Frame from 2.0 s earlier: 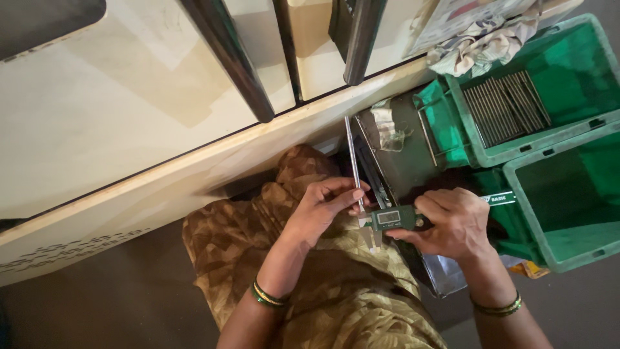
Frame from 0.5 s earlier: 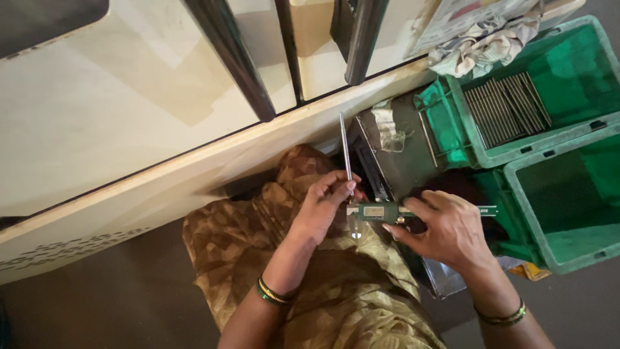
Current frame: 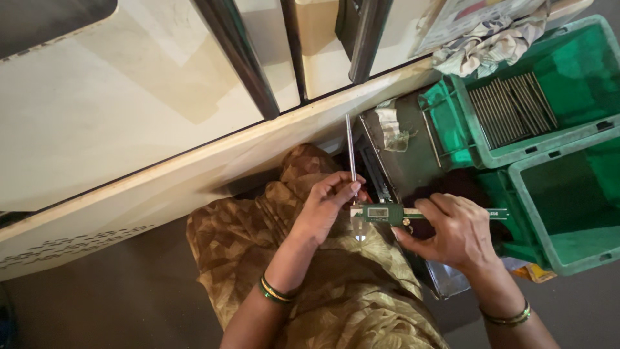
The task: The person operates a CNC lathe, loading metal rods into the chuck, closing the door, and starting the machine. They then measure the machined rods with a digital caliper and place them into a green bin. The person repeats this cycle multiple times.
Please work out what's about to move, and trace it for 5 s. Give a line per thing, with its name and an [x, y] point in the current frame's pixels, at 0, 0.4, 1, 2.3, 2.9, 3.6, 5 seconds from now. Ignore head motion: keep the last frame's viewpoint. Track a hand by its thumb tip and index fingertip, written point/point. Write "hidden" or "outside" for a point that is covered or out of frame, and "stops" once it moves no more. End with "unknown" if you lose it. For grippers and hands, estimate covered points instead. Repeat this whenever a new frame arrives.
digital caliper: [405, 213] [403, 214] [407, 215] [442, 171] [425, 182] [416, 187] [412, 192]
thin metal rod: [352, 160] [351, 160] [352, 160] [374, 180] [372, 189] [357, 192] [352, 204]
left hand: [357, 186]/[363, 184] [357, 185]/[363, 183] [357, 189]/[363, 183] [367, 200]/[374, 173] [366, 199]/[375, 185] [355, 199]/[361, 192] [353, 204]/[352, 197]
right hand: [398, 226]/[422, 211] [396, 224]/[419, 212] [398, 227]/[417, 208] [430, 180]/[451, 170] [416, 194]/[431, 181] [420, 200]/[422, 180] [414, 203]/[429, 185]

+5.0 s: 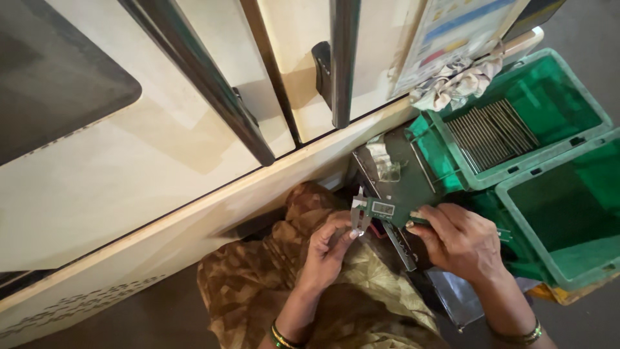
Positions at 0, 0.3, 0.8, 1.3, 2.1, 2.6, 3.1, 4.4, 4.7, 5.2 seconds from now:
digital caliper: [409, 216] [408, 216] [399, 217] [390, 215] [396, 214] [402, 216] [403, 214] [406, 211] [410, 211] [444, 223]
thin metal rod: [355, 234] [354, 235] [342, 236] [320, 234] [329, 232] [353, 231] [353, 230] [353, 236] [355, 233] [350, 226]
left hand: [356, 233]/[355, 227] [355, 234]/[355, 228] [342, 238]/[343, 232] [321, 236]/[321, 230] [329, 235]/[328, 228] [351, 236]/[356, 231] [350, 236]/[354, 229] [350, 236]/[353, 231] [351, 234]/[352, 231] [349, 230]/[352, 224]
right hand: [412, 227]/[423, 208] [410, 226]/[420, 211] [404, 229]/[409, 216] [392, 231]/[401, 214] [399, 231]/[407, 217] [408, 229]/[412, 212] [407, 227]/[413, 210] [406, 219]/[423, 205] [410, 219]/[425, 205] [441, 227]/[459, 227]

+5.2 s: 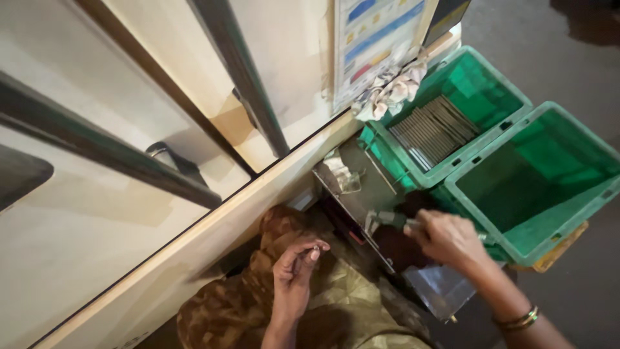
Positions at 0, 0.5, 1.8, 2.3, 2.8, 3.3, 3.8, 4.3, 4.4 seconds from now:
digital caliper: [409, 225] [412, 231] [415, 237] stops
thin metal rod: [316, 249] [348, 239] [414, 136] hidden hidden hidden hidden hidden hidden
crumpled white rag: [389, 93] [389, 93] [389, 93] [389, 93] [389, 88] [287, 229] [286, 245] [306, 233] [315, 228]
left hand: [316, 253]/[317, 247] [346, 240]/[348, 233] [348, 243]/[347, 213] [346, 243]/[346, 218] [315, 234]/[312, 215] [280, 232]/[282, 206] [267, 235]/[262, 213] [337, 250]/[340, 234] [339, 253]/[344, 238]
right hand: [405, 230]/[422, 226] [409, 234]/[417, 226] [402, 138]/[408, 136] [414, 79]/[427, 62] [400, 85]/[402, 85] [307, 272]/[282, 233] [306, 279]/[299, 252] [308, 240]/[297, 227] [323, 223]/[311, 214]

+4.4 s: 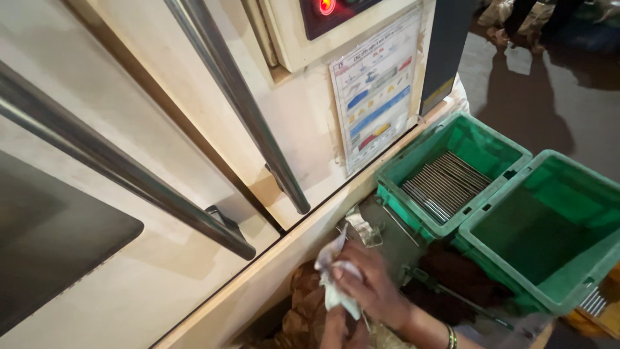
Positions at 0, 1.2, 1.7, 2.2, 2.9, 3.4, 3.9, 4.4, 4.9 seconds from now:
crumpled white rag: [337, 276] [403, 142] stops
sliding lathe door with window: [87, 223] [87, 223] outside outside outside outside outside outside outside
left hand: [364, 304]/[368, 289] [214, 211]/[208, 201] [220, 206]/[219, 200] [230, 201]/[225, 189] [196, 223]/[195, 222] [85, 296]/[104, 272] outside outside outside
right hand: [341, 269]/[331, 262] [379, 158]/[385, 152] [59, 224]/[21, 111] [42, 160]/[87, 165] [0, 230]/[43, 218] outside/[14, 316] [130, 332]/[130, 321] [95, 206]/[99, 202] [23, 158]/[30, 157]

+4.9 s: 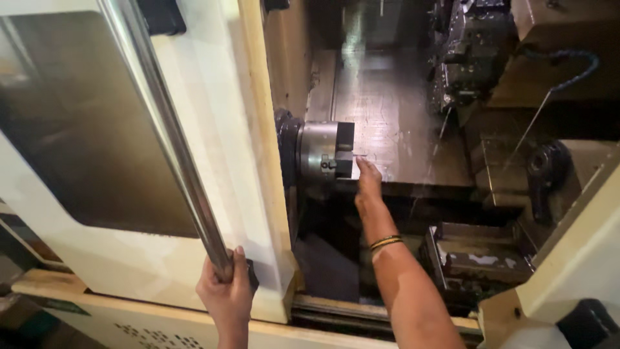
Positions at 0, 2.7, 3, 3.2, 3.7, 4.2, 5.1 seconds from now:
thin metal rod: hidden outside outside outside outside [403, 193] [381, 158]
thin metal rod: [359, 156] outside stops
sliding lathe door with window: [121, 150] hidden hidden hidden hidden [121, 184] [127, 167]
right hand: [358, 150]/[355, 150] outside outside outside outside [395, 192]/[395, 184] [377, 161]/[365, 156]

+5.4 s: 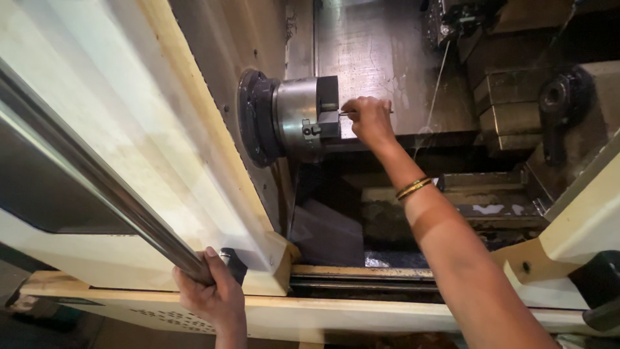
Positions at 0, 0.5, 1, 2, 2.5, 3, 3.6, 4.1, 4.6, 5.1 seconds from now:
thin metal rod: [366, 112] [361, 114] [346, 113] [346, 113] [355, 118] [355, 118] [355, 118] hidden hidden hidden
sliding lathe door with window: [82, 167] [88, 166] [88, 169] [91, 168] [59, 176] [89, 232] [180, 231] [277, 180] [348, 152] [370, 160]
left hand: [209, 251]/[204, 258] [209, 250]/[204, 258] [210, 250]/[203, 257] [208, 251]/[202, 259] [210, 255]/[205, 265] [224, 266]/[220, 273] [338, 279]/[331, 286] [469, 289]/[462, 293] [576, 292]/[569, 295] [608, 293]/[590, 299]
right hand: [353, 114]/[343, 109] [376, 122]/[388, 107] [348, 136]/[363, 107] [348, 136]/[346, 128] [370, 146]/[362, 126] unknown

